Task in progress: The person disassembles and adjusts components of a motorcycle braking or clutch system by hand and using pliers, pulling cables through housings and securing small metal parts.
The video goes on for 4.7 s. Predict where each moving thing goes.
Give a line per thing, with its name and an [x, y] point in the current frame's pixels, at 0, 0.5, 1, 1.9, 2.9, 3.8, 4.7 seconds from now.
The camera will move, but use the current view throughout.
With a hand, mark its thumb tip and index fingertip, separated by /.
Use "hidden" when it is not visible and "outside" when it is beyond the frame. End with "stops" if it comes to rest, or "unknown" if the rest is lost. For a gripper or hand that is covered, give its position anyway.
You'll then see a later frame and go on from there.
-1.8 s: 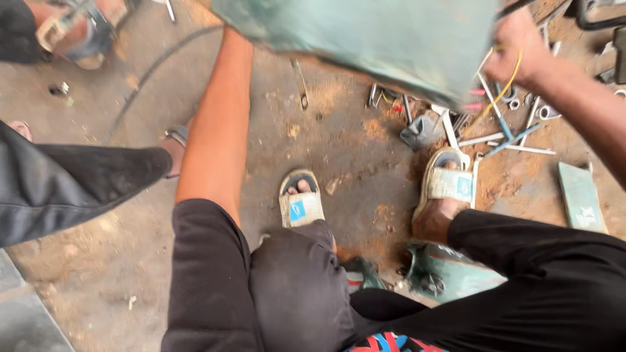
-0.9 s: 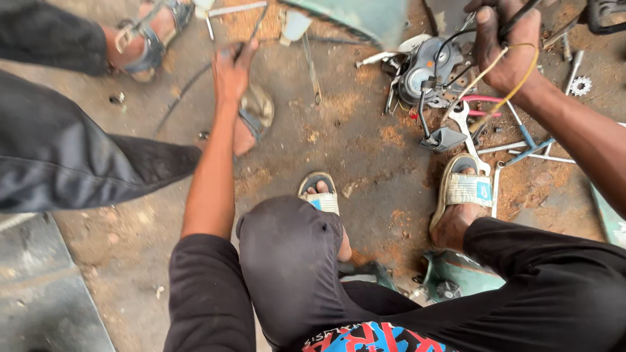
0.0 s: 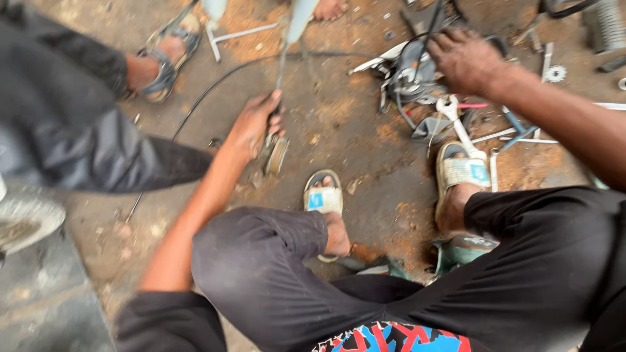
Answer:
red-handled pliers: [464, 105] [464, 105] [464, 105] hidden hidden [456, 83] [504, 115]
round metal drum brake plate: [275, 156] [333, 141] [318, 135] [336, 132] [356, 95] [311, 138] [313, 129]
brake cable with metal end: [281, 73] [314, 74] [311, 89] [323, 111] hidden [313, 93] [313, 93]
bundle of black and yellow wires: [430, 39] [413, 58] [391, 82] stops
left hand: [273, 91]/[277, 109] [326, 65]/[327, 71] [307, 66]/[323, 58] [313, 116]/[320, 104] unknown
right hand: [437, 86]/[428, 41] [377, 113]/[356, 90] [313, 160]/[316, 122] [351, 137]/[354, 120] [364, 108]/[368, 87] [459, 99]/[464, 60] [514, 139]/[517, 128]

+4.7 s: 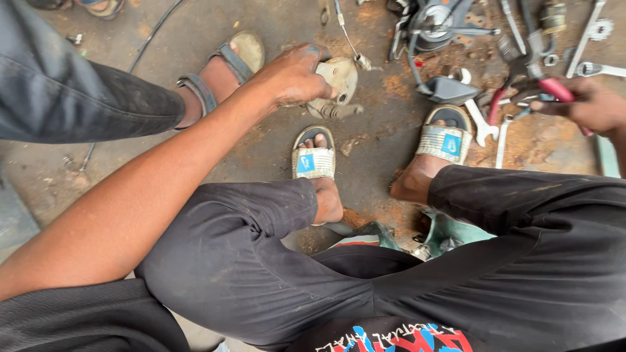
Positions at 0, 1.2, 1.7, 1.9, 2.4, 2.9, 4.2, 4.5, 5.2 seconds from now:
red-handled pliers: [533, 83] [427, 104] [407, 77] [402, 71] [409, 70] [412, 71] [400, 85] stops
round metal drum brake plate: [335, 83] [325, 90] [325, 94] [326, 94] [330, 83] [334, 68] [324, 50] [316, 46] [313, 46]
brake cable with metal end: [344, 29] [344, 29] [344, 29] [341, 37] [348, 33] [356, 26] [356, 13] stops
left hand: [332, 93]/[326, 64] [321, 79]/[316, 72] [330, 76]/[320, 66] [333, 80]/[320, 76] [325, 81]/[318, 86] [349, 29]/[322, 45] [325, 1]/[306, 9] outside outside/[298, 8]
right hand: [542, 111]/[545, 98] [437, 127]/[411, 86] [440, 100]/[381, 72] [438, 103]/[384, 70] [428, 97]/[409, 44] [453, 105]/[427, 64] [409, 127]/[397, 99] [411, 127]/[395, 100] [411, 120]/[396, 95]

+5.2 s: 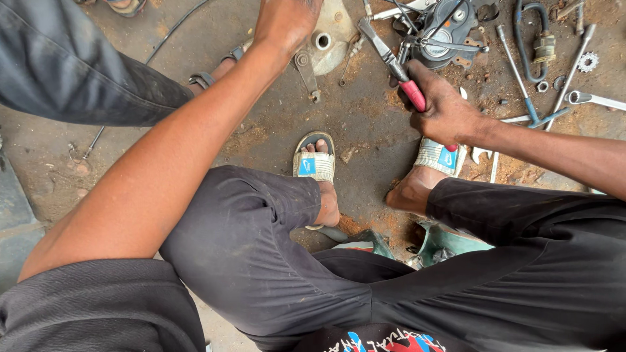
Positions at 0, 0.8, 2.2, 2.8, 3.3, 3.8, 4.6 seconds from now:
red-handled pliers: [405, 82] [425, 66] [413, 78] [404, 54] [396, 52] [401, 54] [433, 61]
round metal drum brake plate: [323, 37] [348, 51] [345, 25] [334, 33] [326, 38] [328, 31] [325, 25]
brake cable with metal end: [366, 14] [384, 4] [363, 18] hidden hidden outside [365, 21]
left hand: outside outside/[345, 28] outside unknown
right hand: [416, 115]/[403, 90] [438, 88]/[414, 55] [416, 107]/[409, 60] [434, 78]/[403, 40] [424, 74]/[392, 26] [442, 78]/[411, 46] [454, 72]/[436, 64]

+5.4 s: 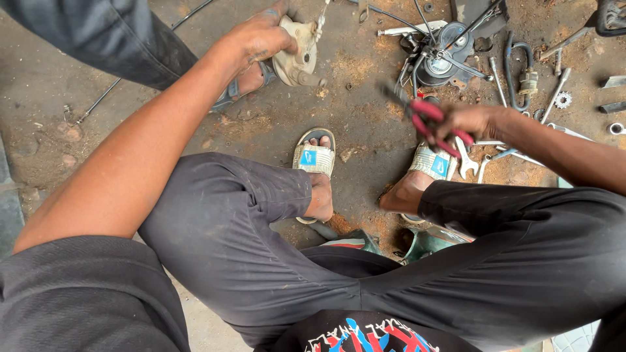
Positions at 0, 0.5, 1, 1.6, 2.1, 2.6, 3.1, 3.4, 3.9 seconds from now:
red-handled pliers: [424, 117] [405, 80] [368, 53] [360, 59] [361, 60] [357, 78] [358, 77] [357, 73] [360, 82]
round metal drum brake plate: [296, 51] [296, 33] [304, 21] [309, 36] [310, 38] [312, 42] [306, 36] [310, 51] [295, 56]
brake cable with metal end: [323, 16] [321, 13] hidden hidden hidden hidden [337, 11] [340, 17] [344, 26]
left hand: [293, 54]/[295, 21] [288, 50]/[292, 19] [293, 44]/[298, 4] [300, 58]/outside [299, 59]/[297, 0] [307, 56]/[302, 28] [303, 60]/[300, 26] [295, 69]/[301, 11] [301, 64]/[302, 57]
right hand: [430, 141]/[416, 124] [417, 111]/[398, 74] [380, 87]/[368, 40] [371, 90]/[359, 50] [359, 93]/[364, 79] [369, 123]/[360, 100] [368, 113]/[357, 90] [363, 104]/[356, 88] [358, 106]/[352, 82]

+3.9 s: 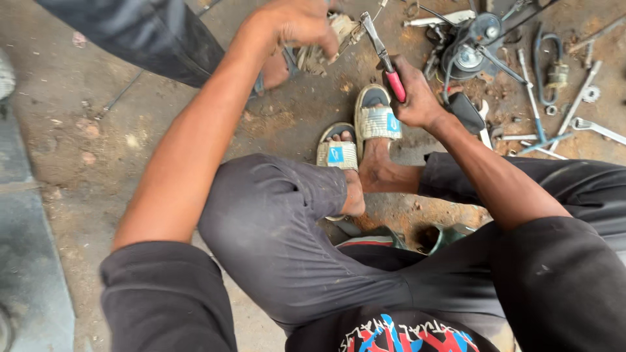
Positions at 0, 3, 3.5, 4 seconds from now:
red-handled pliers: [390, 70] [385, 73] [370, 77] [370, 77]
round metal drum brake plate: [325, 41] hidden [318, 6] [349, 17]
brake cable with metal end: [379, 10] hidden outside outside
right hand: [386, 95]/[382, 70] [399, 114]/[368, 84] [370, 104]/[365, 75] [376, 108]/[369, 88]

